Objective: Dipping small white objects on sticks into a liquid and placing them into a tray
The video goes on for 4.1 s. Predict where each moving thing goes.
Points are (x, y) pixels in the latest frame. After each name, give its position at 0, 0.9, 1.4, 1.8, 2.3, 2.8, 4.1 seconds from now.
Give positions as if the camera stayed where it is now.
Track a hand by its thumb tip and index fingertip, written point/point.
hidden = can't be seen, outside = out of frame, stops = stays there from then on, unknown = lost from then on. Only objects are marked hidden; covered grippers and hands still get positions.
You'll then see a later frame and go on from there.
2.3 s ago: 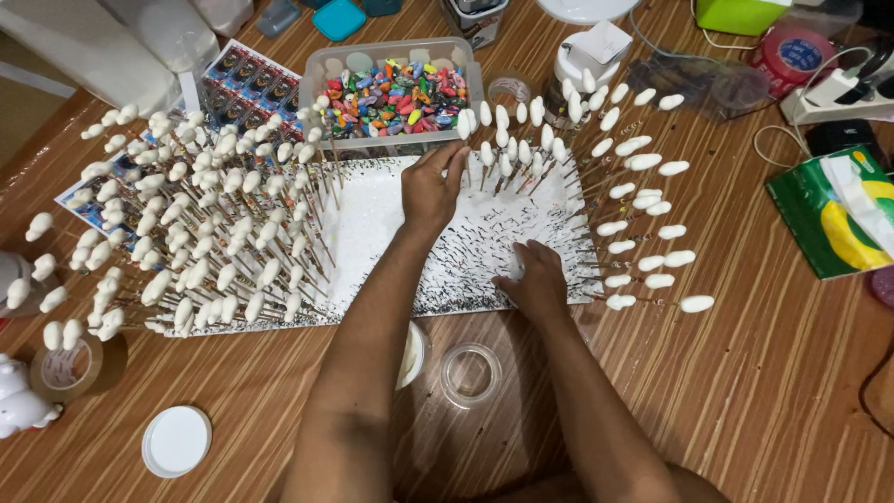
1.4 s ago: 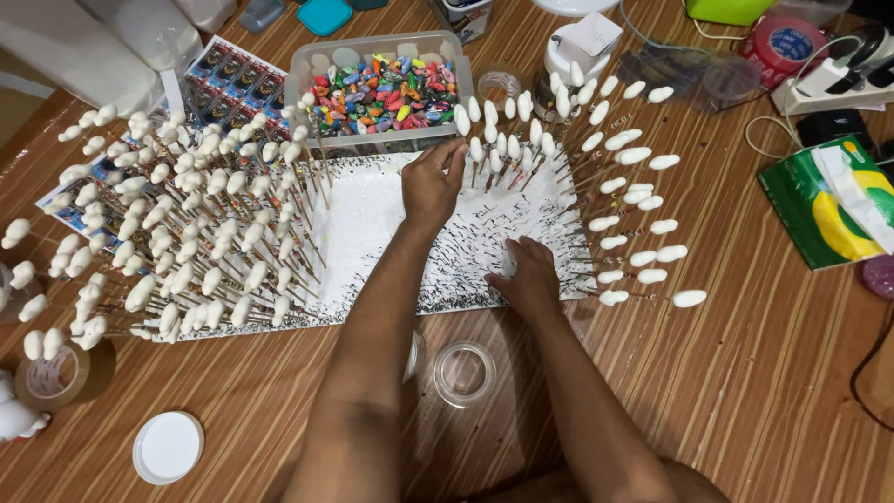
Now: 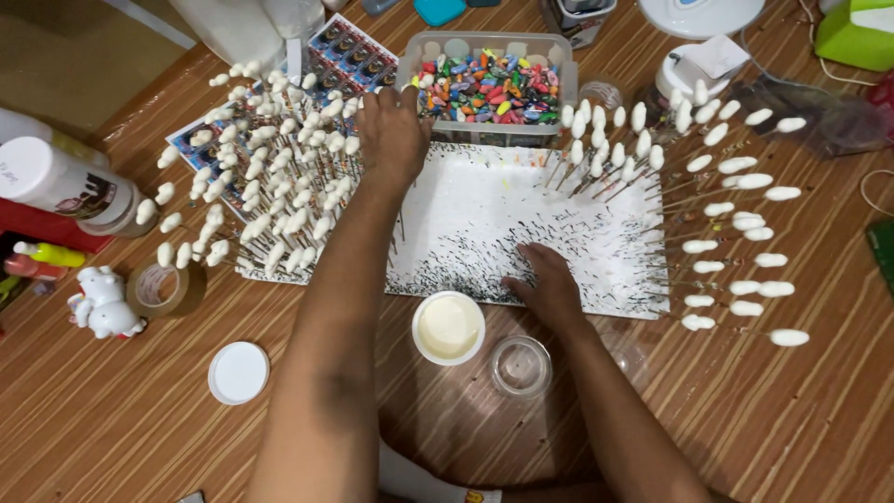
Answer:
white cup of cream liquid: (448, 328) (448, 328) (448, 328) (458, 311) (461, 311) (459, 310) (466, 314)
white oval piece on a stick: (408, 95) (426, 92) (485, 281) (479, 325) (471, 335) (471, 328) (476, 354)
left hand: (429, 118)/(409, 92) (428, 101)/(424, 87) (434, 294)/(438, 266) (477, 365)/(429, 279) (476, 353)/(430, 279) (477, 361)/(430, 279) (464, 327)/(462, 322)
right hand: (504, 284)/(519, 248) (509, 291)/(519, 253) (544, 301)/(538, 274) (499, 331)/(492, 329) (475, 337)/(479, 344) (482, 331)/(482, 331) (493, 386)/(493, 382)

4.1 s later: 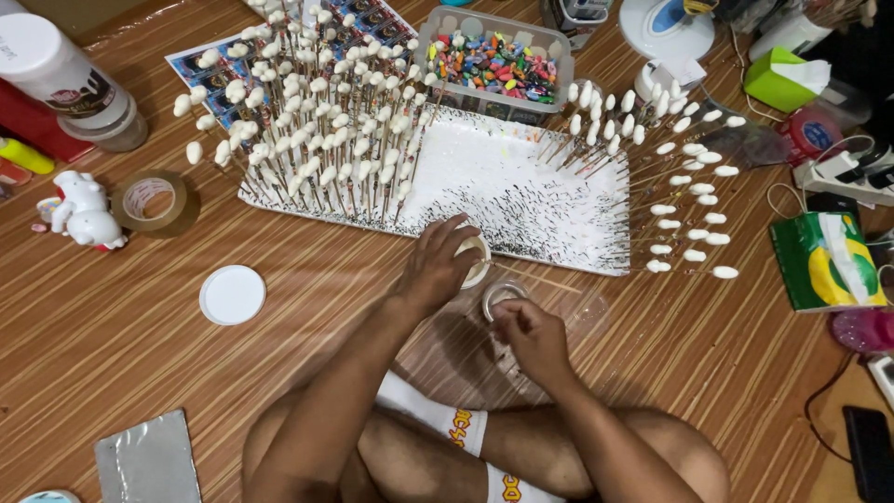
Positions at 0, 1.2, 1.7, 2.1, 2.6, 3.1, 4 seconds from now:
white oval piece on a stick: (486, 284) (482, 264) (483, 266) (483, 263) (489, 251) (492, 267) (521, 305)
left hand: (478, 260)/(477, 257) (483, 289)/(453, 211) stops
right hand: (500, 311)/(498, 310) (506, 293)/(497, 270) (508, 291)/(498, 270) (510, 289)/(501, 270) (522, 285)/(512, 268) (519, 286)/(510, 274) (537, 319)/(531, 312)

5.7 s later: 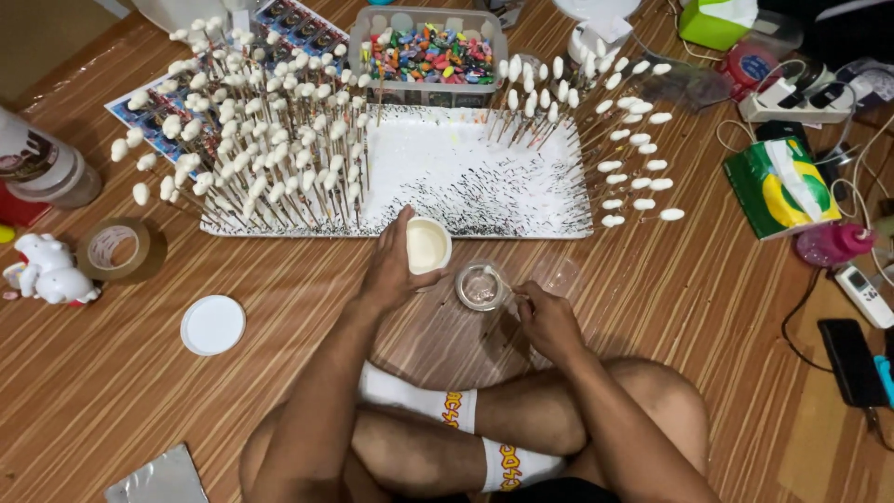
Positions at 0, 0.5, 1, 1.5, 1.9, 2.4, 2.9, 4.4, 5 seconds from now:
white oval piece on a stick: (497, 285) (500, 286) (502, 278) (508, 277) (509, 278) (546, 228) (583, 129) (597, 111) (594, 111)
left hand: (444, 276)/(406, 208) (445, 277)/(408, 209) (447, 275)/(410, 208) (448, 272)/(409, 207) (446, 275)/(408, 209) (474, 227)/(455, 180) (548, 165)/(547, 157) (537, 173)/(534, 174) (536, 173)/(534, 174)
right hand: (520, 306)/(515, 295) (522, 304)/(515, 293) (521, 303)/(514, 288) (524, 300)/(518, 284) (526, 299)/(519, 284) (541, 262)/(533, 254) (572, 156)/(569, 150) (577, 135)/(577, 129) (571, 137)/(573, 131)

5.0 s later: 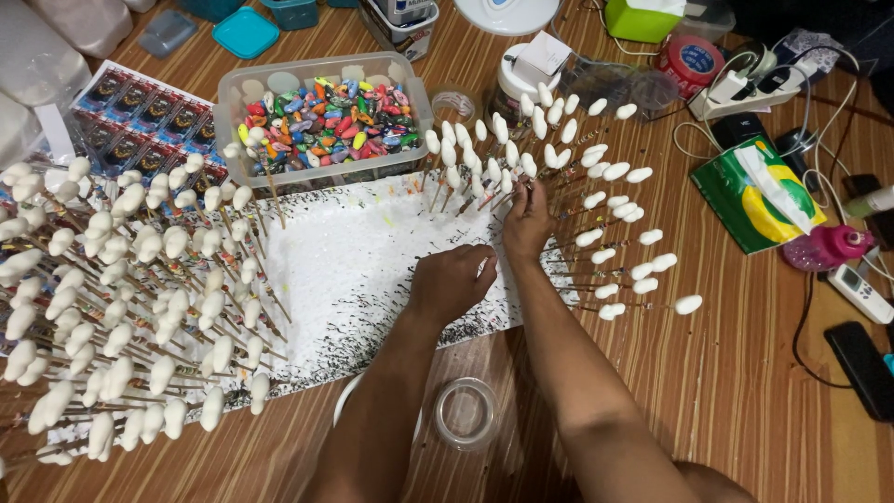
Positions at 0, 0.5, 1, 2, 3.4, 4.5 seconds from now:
white cup of cream liquid: (374, 412) (374, 412) (374, 412) (364, 409) (364, 393) (374, 397)
white oval piece on a stick: hidden hidden hidden (359, 316) (345, 287) (388, 399)
left hand: (492, 261)/(489, 259) (490, 258)/(489, 255) (480, 251)/(479, 249) (326, 387)/(337, 368) (325, 368)/(332, 354) (406, 420)/(348, 357)
right hand: (519, 186)/(520, 177) (514, 187)/(514, 175) (505, 204)/(520, 185) (388, 313)/(386, 304) (408, 307)/(400, 300) (408, 393)/(415, 394)

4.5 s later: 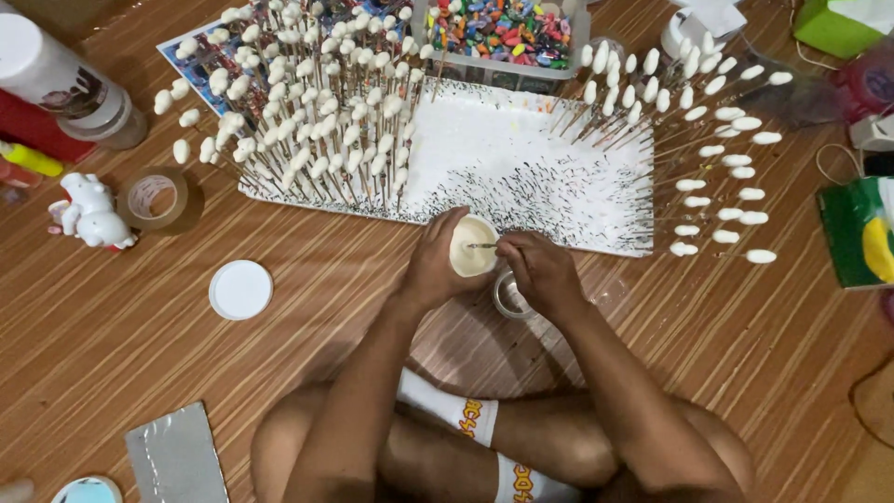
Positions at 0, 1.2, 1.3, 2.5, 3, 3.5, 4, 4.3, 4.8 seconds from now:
white oval piece on a stick: (486, 246) (492, 246) (492, 245) (494, 258) (492, 258) (492, 255) (495, 252) (495, 251) (503, 254)
left hand: (488, 276)/(464, 209) (491, 278)/(469, 208) (490, 278)/(471, 208) (498, 268)/(496, 260) (497, 288)/(471, 209) stops
right hand: (506, 244)/(506, 254) (510, 244)/(509, 250) (511, 242)/(508, 253) (511, 278)/(502, 255) (516, 276)/(501, 260) stops

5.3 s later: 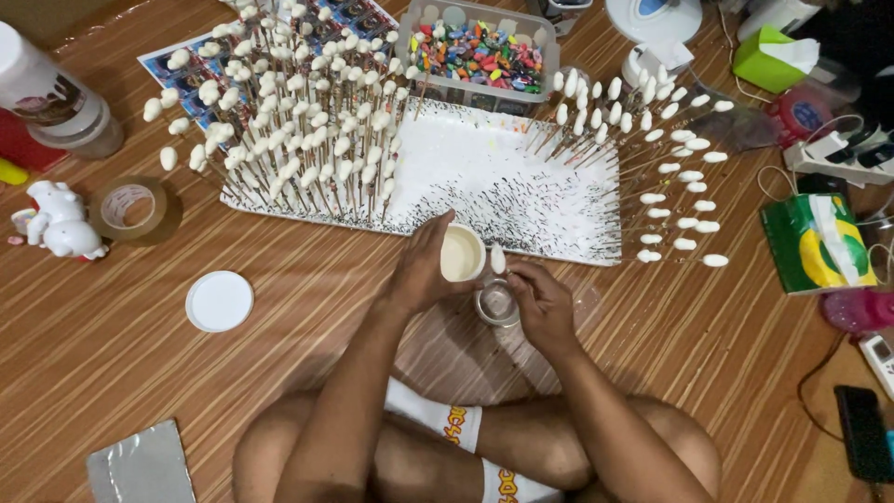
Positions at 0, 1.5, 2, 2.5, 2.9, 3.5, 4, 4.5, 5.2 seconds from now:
white oval piece on a stick: (499, 263) (564, 292) (569, 285) (508, 291) (506, 296) (508, 297) (522, 298) (540, 278) (534, 291)
left hand: (478, 288)/(450, 210) (489, 265)/(471, 215) stops
right hand: (511, 277)/(505, 268) (555, 290)/(551, 282) (558, 289)/(557, 281) (526, 300)/(524, 295) (520, 304)/(526, 306) (521, 304)/(526, 309) (541, 312)/(537, 301) (556, 301)/(552, 289) (547, 309)/(543, 299)

